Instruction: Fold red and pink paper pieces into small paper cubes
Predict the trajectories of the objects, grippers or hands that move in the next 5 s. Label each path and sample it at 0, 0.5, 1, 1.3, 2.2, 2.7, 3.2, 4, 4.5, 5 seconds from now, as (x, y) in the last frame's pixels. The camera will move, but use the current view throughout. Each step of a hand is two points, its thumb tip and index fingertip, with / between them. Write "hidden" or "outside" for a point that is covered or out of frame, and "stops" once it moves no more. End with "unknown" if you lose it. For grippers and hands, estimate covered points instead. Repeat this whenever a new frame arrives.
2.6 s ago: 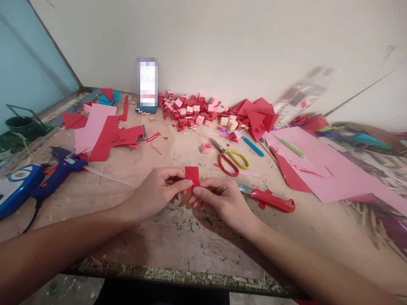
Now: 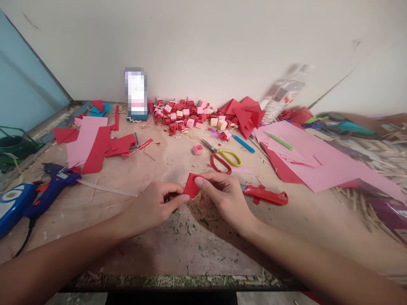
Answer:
small folded red paper: (192, 186) (189, 185) (189, 189) (188, 188) (189, 186) (188, 186) (186, 189) stops
left hand: (189, 196)/(180, 210) (188, 196)/(181, 209) (184, 190)/(182, 204) (189, 194)/(186, 202) (184, 186)/(187, 187) (181, 184)/(184, 185) (185, 186)/(185, 186) stops
right hand: (191, 179)/(191, 190) (188, 185)/(190, 198) (187, 185)/(189, 193) (186, 184)/(185, 186) (192, 184)/(192, 193) (189, 185)/(187, 193) (187, 188)/(183, 194) stops

